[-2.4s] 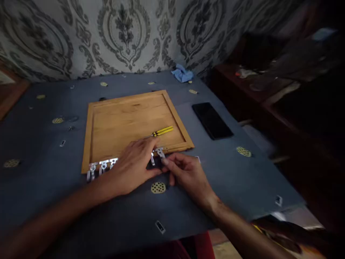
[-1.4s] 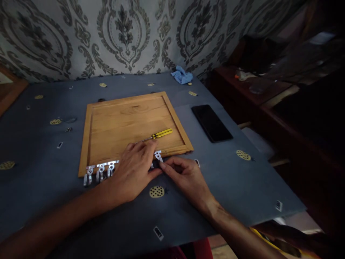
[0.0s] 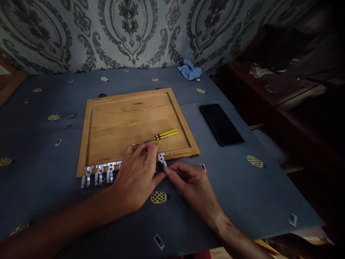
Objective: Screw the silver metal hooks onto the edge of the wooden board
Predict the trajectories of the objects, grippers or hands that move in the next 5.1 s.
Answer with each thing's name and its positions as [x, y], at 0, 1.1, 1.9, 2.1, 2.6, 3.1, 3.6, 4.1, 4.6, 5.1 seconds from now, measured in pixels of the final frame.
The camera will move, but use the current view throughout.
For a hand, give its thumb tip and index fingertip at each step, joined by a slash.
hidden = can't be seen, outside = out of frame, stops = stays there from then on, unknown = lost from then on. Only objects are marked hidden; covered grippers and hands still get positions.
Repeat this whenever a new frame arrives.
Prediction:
left hand: [158, 167]/[161, 153] [159, 169]/[160, 156] [159, 176]/[158, 147] [162, 174]/[161, 147] [163, 170]/[162, 146] [162, 170]/[160, 147] stops
right hand: [164, 167]/[165, 179] [172, 168]/[157, 161] [173, 168]/[158, 163] [173, 168]/[159, 164] [173, 167]/[157, 162] [174, 167]/[157, 163] [174, 167]/[159, 164] [185, 163]/[168, 159] [178, 165]/[161, 163] [177, 166]/[160, 164]

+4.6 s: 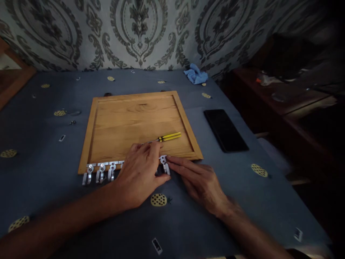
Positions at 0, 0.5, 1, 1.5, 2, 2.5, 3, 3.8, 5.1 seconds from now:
left hand: [164, 172]/[163, 153] [164, 172]/[163, 150] [163, 176]/[164, 148] [162, 174]/[163, 144] [164, 174]/[163, 141] [165, 173]/[162, 146] [164, 172]/[162, 146] [164, 172]/[163, 148] [164, 174]/[165, 148]
right hand: [181, 169]/[164, 165] [180, 169]/[162, 166] [181, 169]/[162, 166] [182, 169]/[162, 166] [182, 170]/[163, 166] [187, 167]/[169, 160] [181, 170]/[165, 167] [180, 171]/[160, 166] [180, 172]/[164, 169]

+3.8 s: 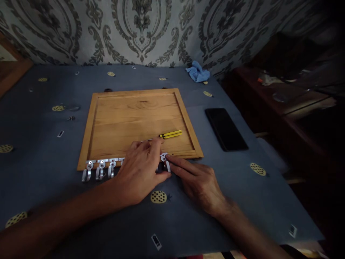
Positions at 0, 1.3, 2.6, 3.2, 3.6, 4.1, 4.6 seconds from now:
right hand: [181, 169]/[161, 164] [180, 170]/[165, 167] [214, 156]/[205, 150] [183, 168]/[167, 164] [182, 169]/[163, 165] [183, 170]/[162, 165] [184, 170]/[162, 166]

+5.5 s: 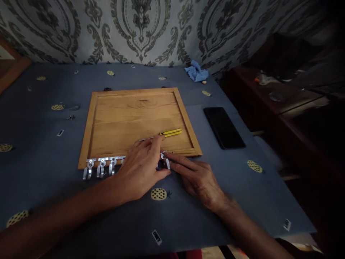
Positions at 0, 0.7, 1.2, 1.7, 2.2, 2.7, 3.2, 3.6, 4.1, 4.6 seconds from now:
left hand: [165, 168]/[163, 142] [165, 167]/[163, 146] [166, 168]/[164, 147] [165, 168]/[164, 149] [165, 168]/[164, 148] [165, 168]/[164, 148] [165, 168]/[163, 149] [165, 168]/[164, 148] [166, 168]/[163, 148] [169, 167]/[171, 142]
right hand: [184, 168]/[164, 165] [188, 163]/[178, 172] [181, 165]/[165, 160] [179, 164]/[165, 161] [189, 163]/[180, 170] [188, 162]/[180, 171] [187, 163]/[177, 168] [186, 162]/[176, 166] [189, 159]/[178, 163] [109, 125]/[103, 125]

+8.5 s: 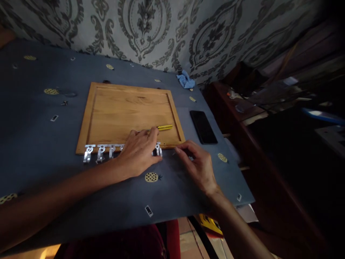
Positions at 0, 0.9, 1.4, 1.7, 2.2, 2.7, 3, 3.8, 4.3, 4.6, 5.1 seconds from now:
small metal screw: [175, 147] [177, 154] [164, 145] [160, 142] hidden hidden hidden [158, 142] stops
right hand: [176, 148]/[175, 152] [179, 155]/[176, 156] [166, 146]/[167, 150] [160, 141]/[161, 145] [156, 142]/[159, 146] [157, 142]/[160, 146] [156, 141]/[160, 146] [165, 145]/[162, 146] [164, 147]/[157, 142] [165, 150]/[159, 147] [165, 153]/[159, 152]

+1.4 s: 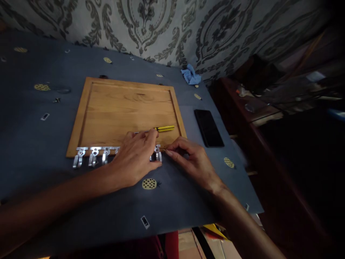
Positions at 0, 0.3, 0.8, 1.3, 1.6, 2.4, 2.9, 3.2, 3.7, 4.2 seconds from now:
small metal screw: [164, 150] [160, 146] hidden hidden hidden [157, 146] stops
right hand: [166, 150]/[167, 154] [159, 145]/[160, 149] [154, 146]/[159, 150] [156, 146]/[160, 150] [154, 144]/[159, 149] [164, 149]/[161, 150] [164, 151]/[156, 145] [165, 154]/[158, 150] [164, 158]/[158, 156] [163, 159]/[157, 157]

